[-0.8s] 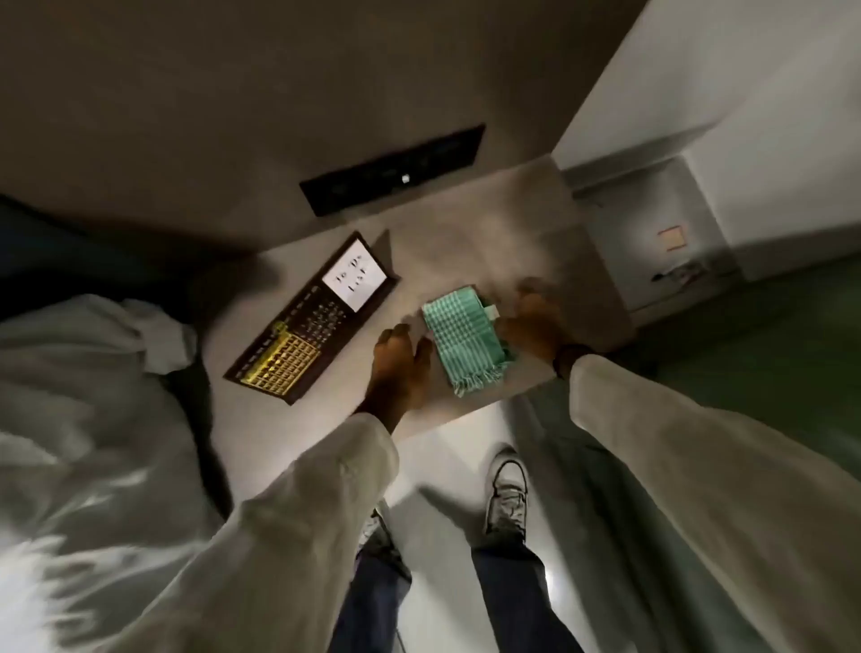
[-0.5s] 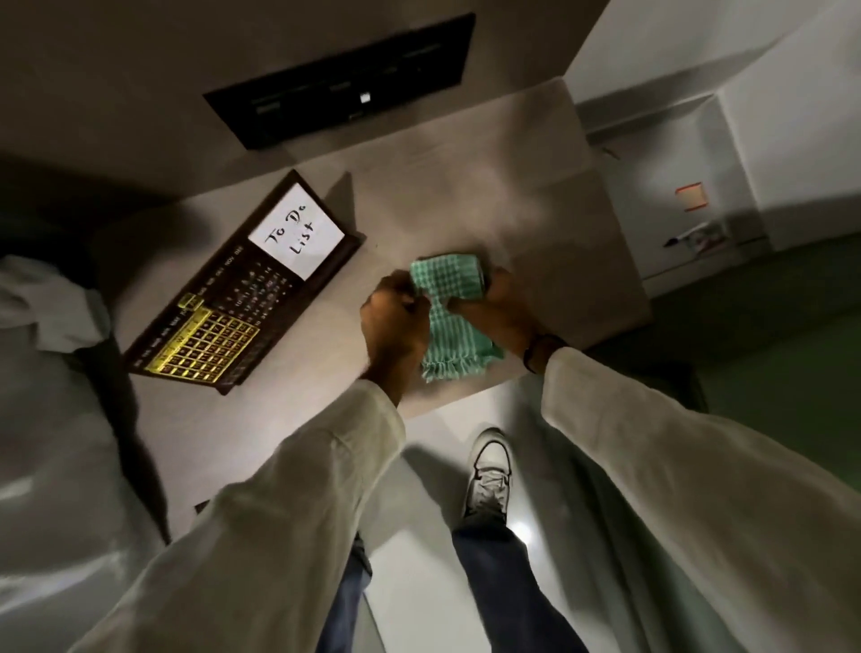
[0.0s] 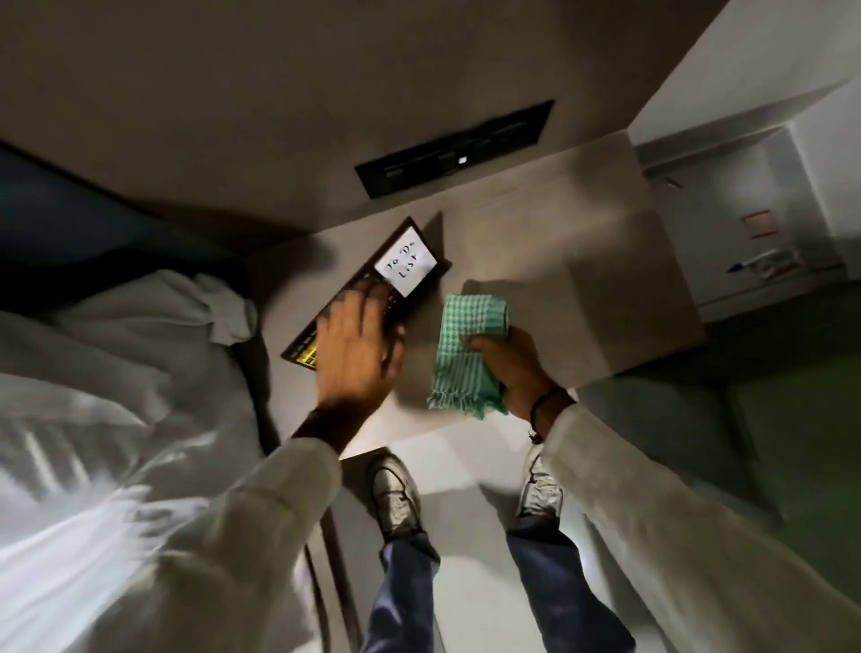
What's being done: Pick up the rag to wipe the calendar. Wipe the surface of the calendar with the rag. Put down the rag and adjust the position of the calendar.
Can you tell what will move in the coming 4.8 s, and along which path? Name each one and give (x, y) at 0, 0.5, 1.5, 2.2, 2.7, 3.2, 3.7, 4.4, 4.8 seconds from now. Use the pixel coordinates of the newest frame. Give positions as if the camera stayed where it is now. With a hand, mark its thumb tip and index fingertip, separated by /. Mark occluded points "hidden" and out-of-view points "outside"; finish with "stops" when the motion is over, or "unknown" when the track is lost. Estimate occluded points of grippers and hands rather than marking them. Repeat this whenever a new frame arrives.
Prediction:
green checkered rag: (468, 354) (407, 337) (381, 329) (383, 326) (370, 328) (379, 310) (382, 328) (445, 338) (545, 308)
dark desk calendar with to-do list: (370, 292) (364, 302) (364, 298) (369, 294) (366, 291) (373, 288) (374, 291) (388, 292) (393, 291)
left hand: (402, 328)/(380, 287) (338, 380)/(312, 283) (349, 372)/(323, 277) (353, 385)/(343, 271) (361, 378)/(341, 272) (360, 375)/(346, 269) (367, 380)/(350, 272) (359, 380)/(362, 265) (356, 376)/(365, 259)
right hand: (463, 348)/(462, 335) (401, 335)/(408, 329) (382, 325)/(388, 311) (384, 313)/(394, 307) (371, 316)/(380, 308) (376, 292)/(389, 289) (379, 310)/(392, 304) (443, 331)/(441, 314) (547, 295)/(545, 280)

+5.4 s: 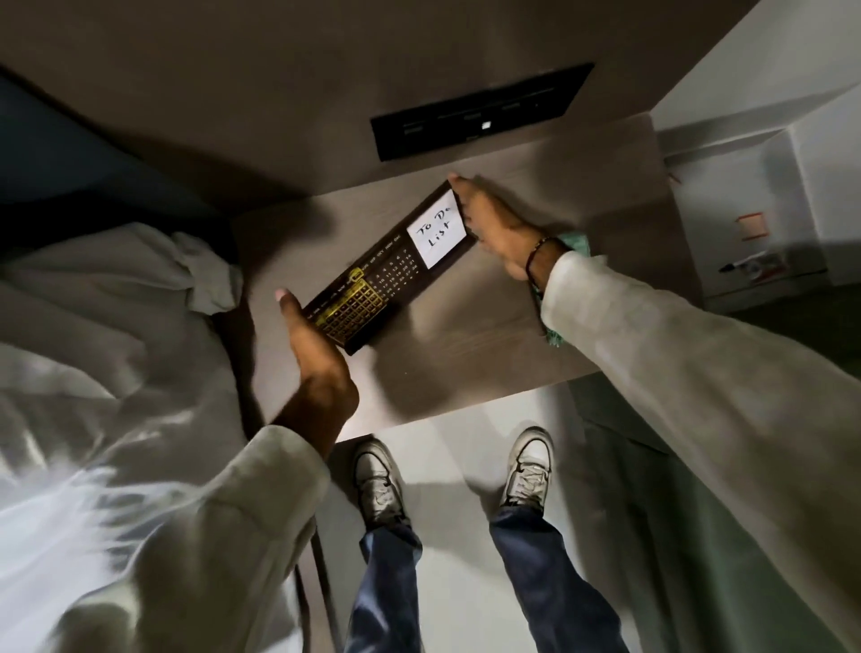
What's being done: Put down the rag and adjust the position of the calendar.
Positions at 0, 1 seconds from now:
left hand: (293, 295)/(309, 301) (279, 228)/(303, 229)
right hand: (452, 182)/(442, 217) (479, 194)/(452, 218)

